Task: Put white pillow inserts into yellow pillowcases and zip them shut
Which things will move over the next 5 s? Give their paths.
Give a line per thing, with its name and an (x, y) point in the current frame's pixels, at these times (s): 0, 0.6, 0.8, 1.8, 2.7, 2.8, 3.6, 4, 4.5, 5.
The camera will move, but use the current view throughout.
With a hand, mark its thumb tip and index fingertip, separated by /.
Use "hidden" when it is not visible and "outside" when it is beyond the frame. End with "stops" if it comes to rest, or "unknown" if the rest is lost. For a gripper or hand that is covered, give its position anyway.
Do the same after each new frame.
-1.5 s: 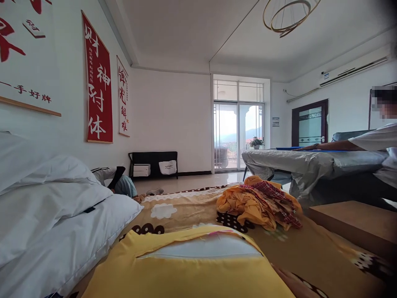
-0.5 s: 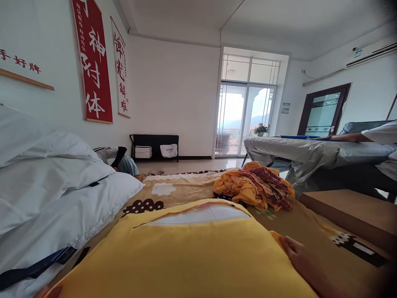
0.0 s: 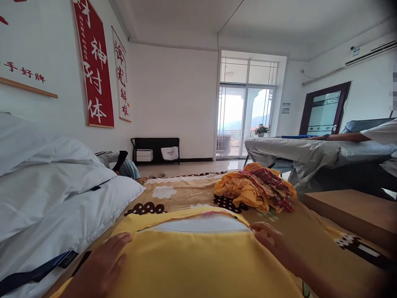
pillow in yellow pillowcase: (186, 258) (195, 250) (195, 250) (194, 242) (193, 252) (191, 254) (192, 254) (191, 254) (189, 257) (185, 254)
left hand: (123, 256)/(131, 240) (166, 219)/(171, 218) (158, 208)/(162, 212) (152, 235)/(156, 244) (156, 228)/(153, 237) (158, 224)/(153, 231) (149, 210)/(145, 219) (145, 211)/(142, 221) (148, 236)/(149, 243) (155, 227)/(153, 235)
right hand: (254, 233)/(250, 230) (244, 220)/(240, 219) (247, 213)/(243, 217) (255, 234)/(246, 233) (245, 236)/(245, 247) (241, 230)/(246, 242) (255, 215)/(267, 231) (248, 222)/(260, 235) (242, 236)/(248, 247) (226, 231)/(224, 233)

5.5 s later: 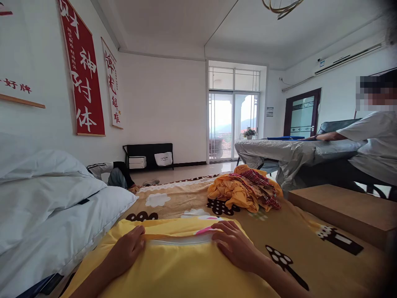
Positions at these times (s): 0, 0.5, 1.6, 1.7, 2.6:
pillow in yellow pillowcase: (176, 263) (174, 259) (171, 255) (171, 255) (161, 260)
left hand: (144, 238)/(145, 238) (143, 229)/(138, 239) (138, 242)/(139, 251) (137, 244)/(137, 253) (115, 262)/(129, 264)
right hand: (219, 240)/(212, 240) (217, 239)/(211, 239) (212, 249)/(211, 249) (212, 248)/(214, 252) (221, 245)/(216, 241)

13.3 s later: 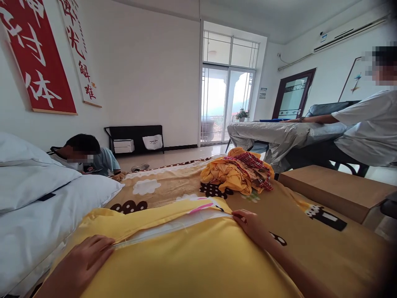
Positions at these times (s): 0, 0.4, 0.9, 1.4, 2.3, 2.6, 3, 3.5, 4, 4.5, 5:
pillow in yellow pillowcase: (174, 255) (174, 257) (170, 256) (178, 252) (168, 254) (169, 255) (170, 255) (169, 253) (183, 235) (186, 234) (187, 233)
left hand: (114, 249)/(117, 247) (122, 240)/(116, 244) (202, 252)/(198, 228) (178, 239)/(173, 225) (239, 233)/(236, 223) (236, 230)/(234, 226) (221, 234)/(222, 220) (235, 231)/(235, 226) (241, 246)/(240, 228) stops
right hand: (233, 216)/(230, 216) (235, 215)/(233, 218) (232, 214)/(230, 217) (239, 220)/(232, 218) (235, 215)/(234, 217) (237, 218)/(235, 221) (236, 218)/(235, 221) (236, 216)/(232, 218) (240, 222)/(235, 222) (237, 222)/(236, 224) (237, 225)/(238, 229)

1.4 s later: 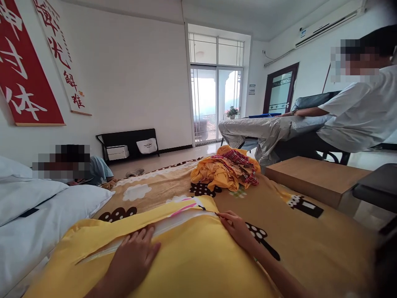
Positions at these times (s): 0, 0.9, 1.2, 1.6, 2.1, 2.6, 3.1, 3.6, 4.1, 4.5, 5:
pillow in yellow pillowcase: (158, 255) (150, 258) (151, 259) (151, 259) (149, 257) (163, 238) (166, 237) (167, 236) (167, 235) (166, 235) (163, 238)
left hand: (157, 242)/(154, 229) (217, 230)/(216, 221) (213, 228)/(213, 224) (199, 233)/(202, 220) (210, 229)/(213, 224) (218, 243)/(219, 226) stops
right hand: (220, 218)/(215, 216) (217, 213)/(217, 215) (219, 216)/(218, 219) (218, 216)/(217, 219) (218, 214)/(215, 216) (221, 220)/(217, 220) (218, 220)/(218, 222) (219, 223)/(219, 226) (222, 222)/(221, 226) (221, 222)/(220, 227) (221, 222)/(215, 219)

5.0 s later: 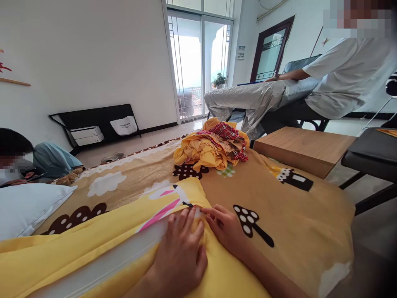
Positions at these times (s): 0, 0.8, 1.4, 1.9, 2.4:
pillow in yellow pillowcase: (127, 255) (122, 289) outside (72, 297) outside
left hand: (207, 246)/(205, 224) outside/(154, 285) unknown
right hand: (208, 215)/(201, 211) (204, 209)/(198, 204) (194, 206)/(193, 202) unknown

